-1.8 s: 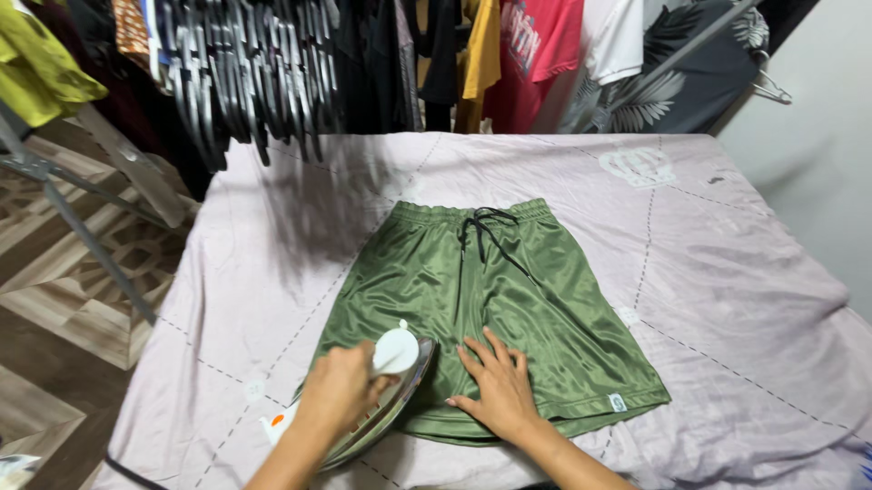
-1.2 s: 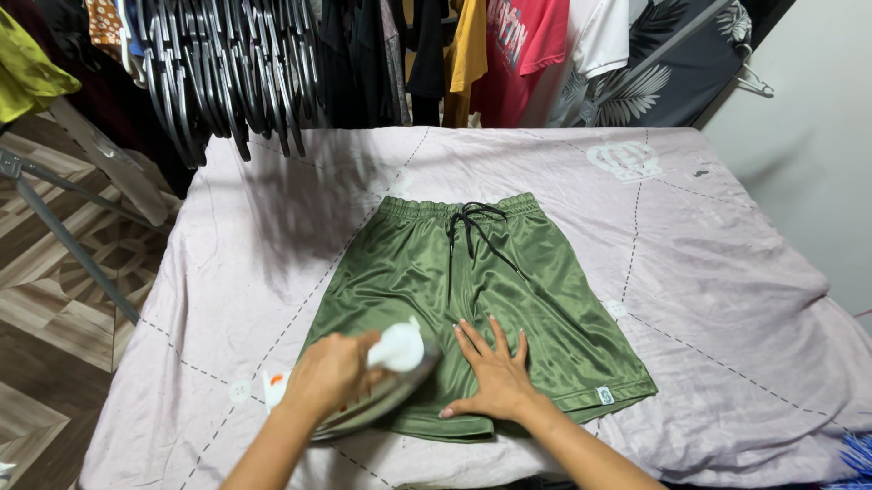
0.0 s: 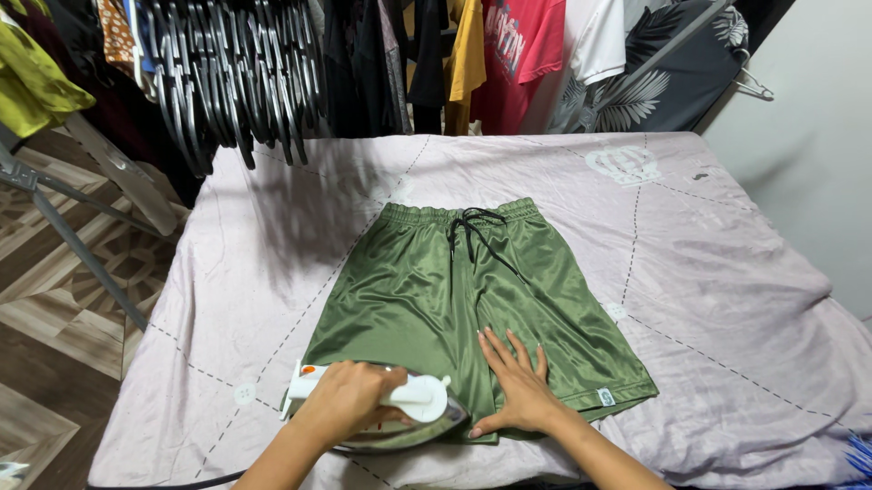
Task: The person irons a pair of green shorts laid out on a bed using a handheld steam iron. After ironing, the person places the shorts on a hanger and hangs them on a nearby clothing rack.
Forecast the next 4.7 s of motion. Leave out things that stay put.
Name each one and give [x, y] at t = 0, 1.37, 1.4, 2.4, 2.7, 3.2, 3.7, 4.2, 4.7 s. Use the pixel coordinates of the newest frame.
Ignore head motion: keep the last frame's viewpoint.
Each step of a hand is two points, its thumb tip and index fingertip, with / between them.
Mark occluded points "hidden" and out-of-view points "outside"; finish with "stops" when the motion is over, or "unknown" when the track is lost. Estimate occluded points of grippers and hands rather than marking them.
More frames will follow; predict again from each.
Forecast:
white steam iron: [377, 407] [416, 283] [416, 283] [420, 278] [392, 319] [375, 308] [352, 360] [346, 308] [341, 386]
left hand: [408, 420]/[397, 384] [425, 261]/[411, 232] [425, 259]/[411, 231] [432, 252]/[416, 222] [402, 296]/[391, 260] [387, 282]/[371, 248] [358, 339]/[335, 301] [353, 279]/[328, 250] [349, 381]/[321, 340]
right hand: [476, 442]/[484, 335] [476, 385]/[475, 346] [476, 385]/[475, 346] [482, 393]/[473, 347] [483, 395]/[476, 349] [484, 392]/[476, 349] [486, 394]/[478, 352] [487, 399]/[478, 355] [477, 401]/[480, 354]

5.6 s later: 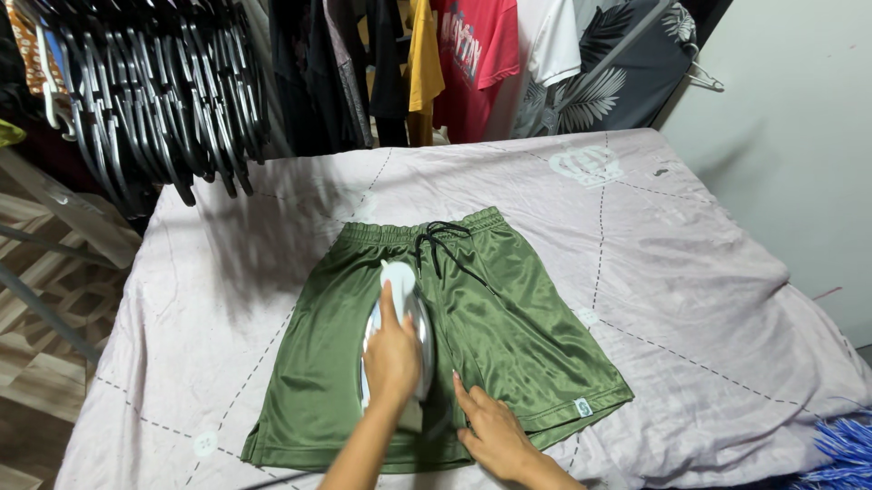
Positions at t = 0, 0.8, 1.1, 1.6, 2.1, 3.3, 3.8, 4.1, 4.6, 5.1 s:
white steam iron: [396, 343] [396, 339] [472, 376] [483, 322] [498, 333] [540, 384] [554, 385] [519, 395] [518, 304] [544, 332]
left hand: [410, 316]/[382, 281] [411, 307]/[387, 271] [486, 354]/[470, 306] [498, 297]/[474, 263] [519, 315]/[496, 275] [558, 386]/[577, 344] [578, 387]/[599, 345] [535, 404]/[546, 352] [534, 286]/[519, 252] [563, 319]/[539, 276]
right hand: [462, 433]/[458, 373] [491, 393]/[483, 373] [575, 355]/[597, 344] [593, 351]/[603, 351] [534, 289]/[554, 282] [622, 366]/[628, 362] [634, 365]/[636, 359] [631, 362]/[636, 358] [568, 303]/[561, 283] [576, 300]/[568, 282]

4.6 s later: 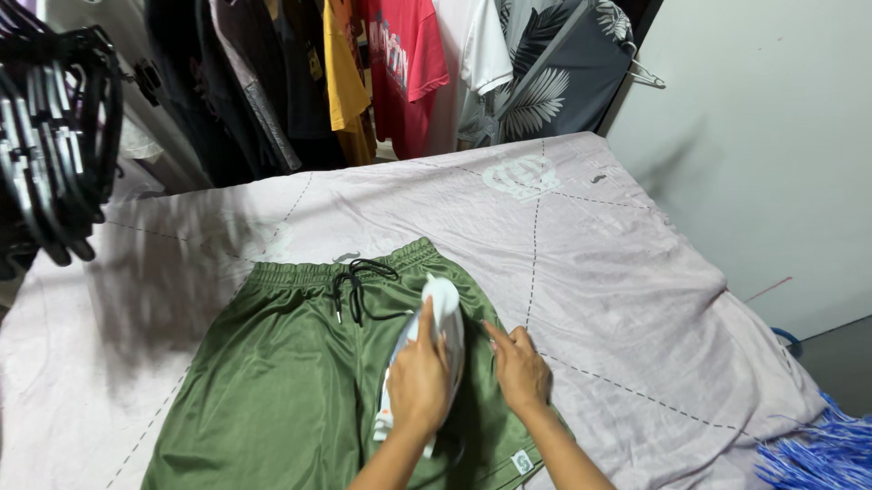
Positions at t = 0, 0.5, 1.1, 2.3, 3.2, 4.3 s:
white steam iron: [425, 361] [454, 391] [449, 363] [446, 470] [200, 481] outside
left hand: [443, 337]/[425, 299] [476, 373]/[448, 325] [469, 339]/[449, 296] [472, 467]/[462, 399] [209, 439]/[187, 391] [140, 479]/[116, 425]
right hand: [494, 343]/[486, 320] [503, 338]/[494, 318] [509, 362]/[502, 341] [526, 376]/[520, 352] [463, 407]/[446, 380] outside

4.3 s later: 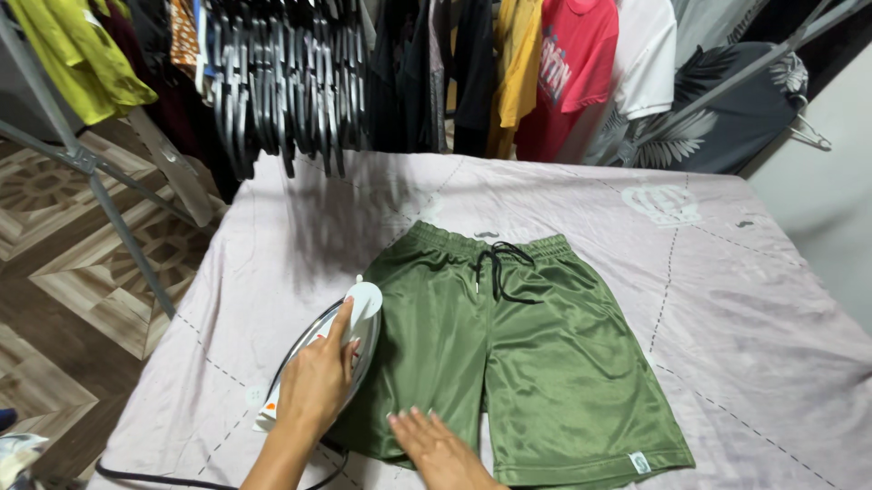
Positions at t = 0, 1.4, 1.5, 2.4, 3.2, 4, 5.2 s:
white steam iron: [324, 365] [419, 395] [421, 376] [334, 422] [332, 393] [367, 403] [390, 382]
left hand: [355, 343]/[347, 298] [437, 376]/[420, 326] [442, 355]/[423, 313] [315, 417]/[340, 404] [313, 385]/[341, 369] [355, 396]/[363, 385] [409, 353]/[394, 364]
right hand: [420, 456]/[400, 418] [465, 488]/[485, 361] [466, 489]/[486, 361] outside/[487, 369] [479, 481]/[481, 369] [476, 482]/[482, 368] [433, 459]/[458, 360]

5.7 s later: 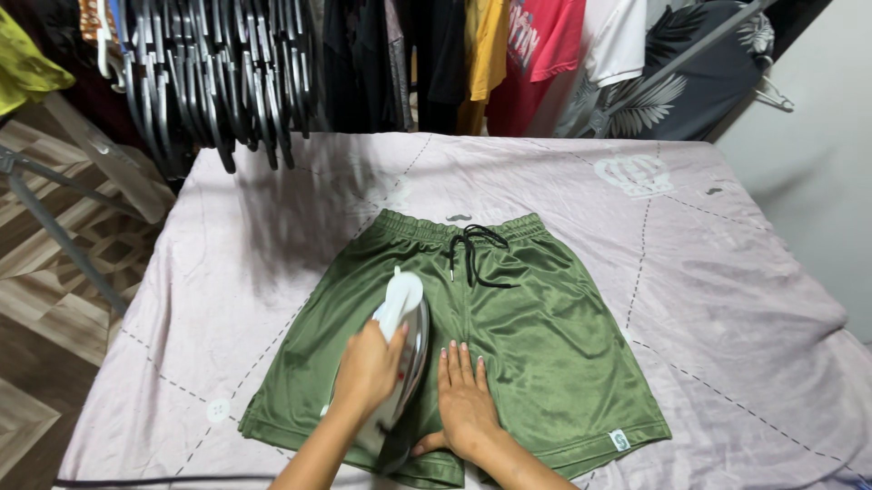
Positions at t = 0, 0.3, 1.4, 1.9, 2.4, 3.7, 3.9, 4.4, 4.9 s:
white steam iron: [383, 362] [407, 302] [330, 342] [293, 365] [278, 425] [411, 398] [425, 346] [479, 361] [503, 335]
left hand: [403, 326]/[389, 338] [422, 270]/[403, 281] [339, 307]/[320, 317] [298, 334]/[275, 350] [283, 417]/[260, 423] [424, 384]/[399, 376] [441, 322]/[420, 321] [485, 338]/[466, 340] [525, 310]/[497, 314]
right hand: [417, 459]/[450, 353] [418, 464]/[452, 355] [419, 463]/[451, 352] [419, 465]/[452, 352] [435, 468]/[451, 359] [497, 419]/[510, 349] [499, 415]/[524, 344] [536, 376]/[548, 333] [558, 398]/[584, 322]

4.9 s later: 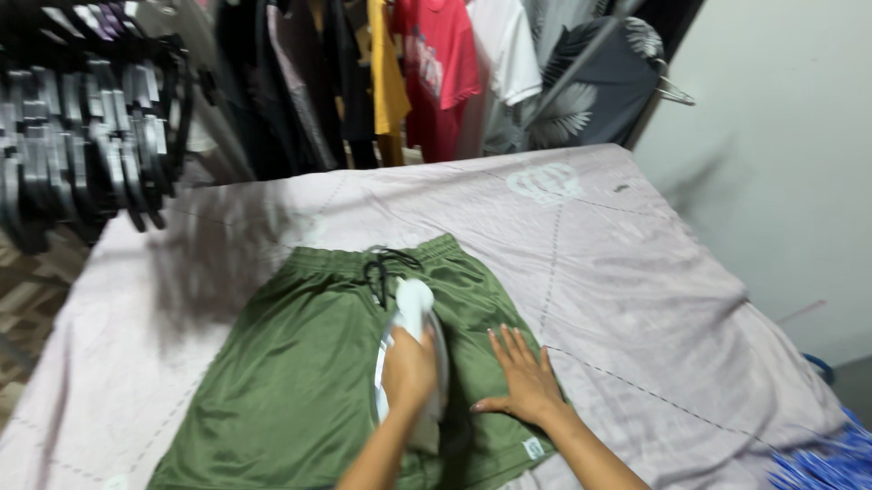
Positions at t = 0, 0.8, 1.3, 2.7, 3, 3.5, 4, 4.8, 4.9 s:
white steam iron: [410, 359] [462, 411] [437, 330] [482, 389] [471, 367] [443, 438] [499, 440] [483, 446] [501, 440]
left hand: [428, 330]/[405, 339] [481, 385]/[463, 393] [451, 301]/[438, 317] [494, 379]/[490, 373] [489, 353]/[475, 346] [459, 443]/[447, 430] [528, 445]/[511, 433] [504, 452]/[490, 442] [517, 445]/[506, 435]
right hand: [475, 414]/[495, 332] [523, 448]/[512, 336] [523, 456]/[521, 340] [567, 415]/[576, 412] [569, 416]/[577, 410] [584, 425]/[590, 419] [587, 423]/[586, 421] [562, 391]/[571, 387] [558, 384]/[564, 376]

